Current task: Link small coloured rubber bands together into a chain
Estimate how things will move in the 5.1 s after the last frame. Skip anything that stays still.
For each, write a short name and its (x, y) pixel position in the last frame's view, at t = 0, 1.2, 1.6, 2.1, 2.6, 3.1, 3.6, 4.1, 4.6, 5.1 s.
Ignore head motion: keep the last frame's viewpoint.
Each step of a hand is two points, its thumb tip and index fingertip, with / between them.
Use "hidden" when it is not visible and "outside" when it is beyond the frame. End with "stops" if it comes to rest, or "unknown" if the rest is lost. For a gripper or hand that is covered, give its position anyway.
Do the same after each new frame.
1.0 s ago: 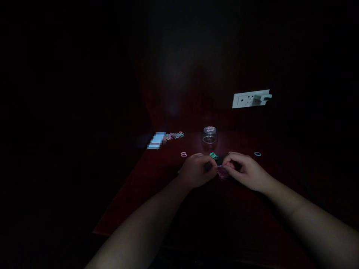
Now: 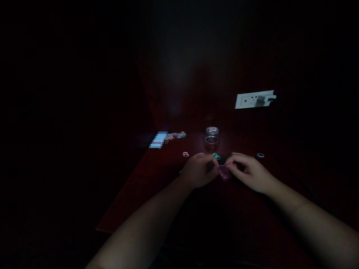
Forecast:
small purple rubber band: (222, 165) (222, 166) (223, 166) (223, 167) (224, 167) (245, 159) (253, 164) (253, 166) (256, 167) hidden
right hand: (227, 166)/(228, 170) (227, 166)/(228, 170) (227, 166)/(228, 170) (226, 167)/(228, 171) (226, 167)/(227, 171) (248, 159)/(251, 162) (256, 163)/(260, 166) (256, 165)/(261, 169) (258, 170)/(262, 172) (257, 169)/(261, 170)

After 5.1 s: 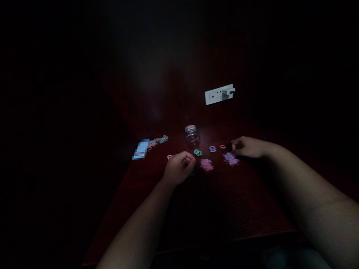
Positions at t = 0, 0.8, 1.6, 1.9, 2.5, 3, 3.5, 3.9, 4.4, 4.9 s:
small yellow rubber band: hidden hidden hidden hidden (164, 147) (167, 149) (166, 149) (200, 162) stops
left hand: (194, 160)/(194, 162) (161, 154)/(163, 152) (163, 145)/(157, 143) (161, 145)/(158, 144) (161, 149)/(163, 148) (166, 151)/(165, 150) (163, 149)/(164, 151) (197, 164)/(197, 165) (198, 166)/(199, 166) (196, 164)/(196, 165)
right hand: (233, 154)/(236, 154) (225, 144)/(228, 145) (219, 147)/(223, 148) (219, 147)/(222, 148) (217, 148)/(221, 150) (217, 149)/(221, 151) (217, 148)/(221, 150) (201, 166)/(202, 164) (204, 165)/(208, 169) (205, 163)/(211, 169)

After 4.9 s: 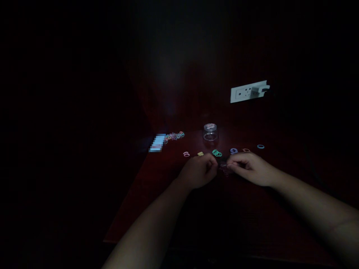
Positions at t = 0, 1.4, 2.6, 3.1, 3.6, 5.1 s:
left hand: (216, 166)/(216, 168) (220, 171)/(221, 170) (219, 171)/(219, 171) (218, 171)/(218, 172) (220, 172)/(219, 172) (221, 174)/(220, 174)

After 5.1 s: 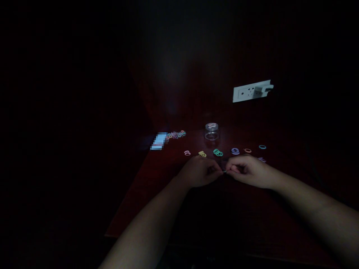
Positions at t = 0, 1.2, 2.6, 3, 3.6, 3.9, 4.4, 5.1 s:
small yellow rubber band: (224, 172) (187, 170) hidden hidden hidden hidden hidden hidden
small purple rubber band: hidden hidden hidden (180, 140) (184, 143) (206, 149) (225, 159) (225, 161)
left hand: (222, 174)/(220, 174) (184, 170)/(185, 171) (178, 141)/(178, 139) (178, 143)/(179, 142) (184, 143)/(181, 141) (208, 150)/(202, 147) (224, 161)/(222, 158) (221, 161)/(221, 160)
right hand: (227, 173)/(229, 175) (227, 170)/(232, 174) (229, 166)/(233, 171) (228, 166)/(232, 171) (228, 166)/(233, 171) (227, 166)/(228, 168) (228, 163)/(229, 165) (229, 163)/(231, 166)

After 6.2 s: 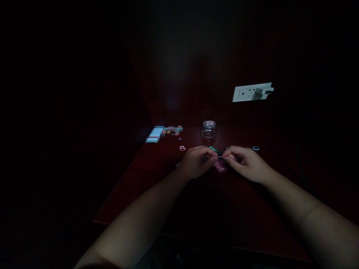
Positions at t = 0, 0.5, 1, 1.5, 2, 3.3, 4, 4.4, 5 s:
small purple rubber band: (220, 157) (219, 157) (220, 158) (219, 157) (219, 158) (228, 156) (253, 155) (249, 158) hidden
left hand: (217, 158)/(217, 157) (216, 160)/(217, 156) (215, 158)/(217, 157) (215, 158)/(217, 155) (215, 158)/(215, 158) (214, 160)/(214, 161) (210, 157)/(210, 160) (210, 158)/(210, 160) (207, 156)/(208, 157)
right hand: (224, 159)/(225, 161) (223, 159)/(225, 162) (223, 160)/(225, 164) (223, 160)/(224, 164) (223, 160)/(224, 164) (230, 157)/(234, 161) (255, 155)/(259, 159) (253, 159)/(256, 161) (253, 162)/(255, 162)

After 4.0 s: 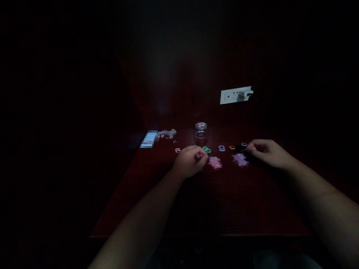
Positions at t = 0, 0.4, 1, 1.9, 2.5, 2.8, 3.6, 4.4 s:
small blue rubber band: hidden hidden hidden hidden hidden (176, 142) (192, 144) (213, 151)
left hand: (206, 156)/(206, 158) (206, 156)/(206, 158) (204, 155)/(204, 156) (165, 145)/(168, 142) (170, 145)/(176, 143) (170, 145)/(175, 142) (190, 145)/(190, 142) (209, 154)/(212, 153)
right hand: (245, 150)/(249, 153) (244, 154)/(246, 155) (244, 156)/(246, 156) (246, 148)/(246, 150) (243, 148)/(243, 150) (243, 148)/(243, 150) (229, 151)/(226, 148) (215, 153)/(214, 153)

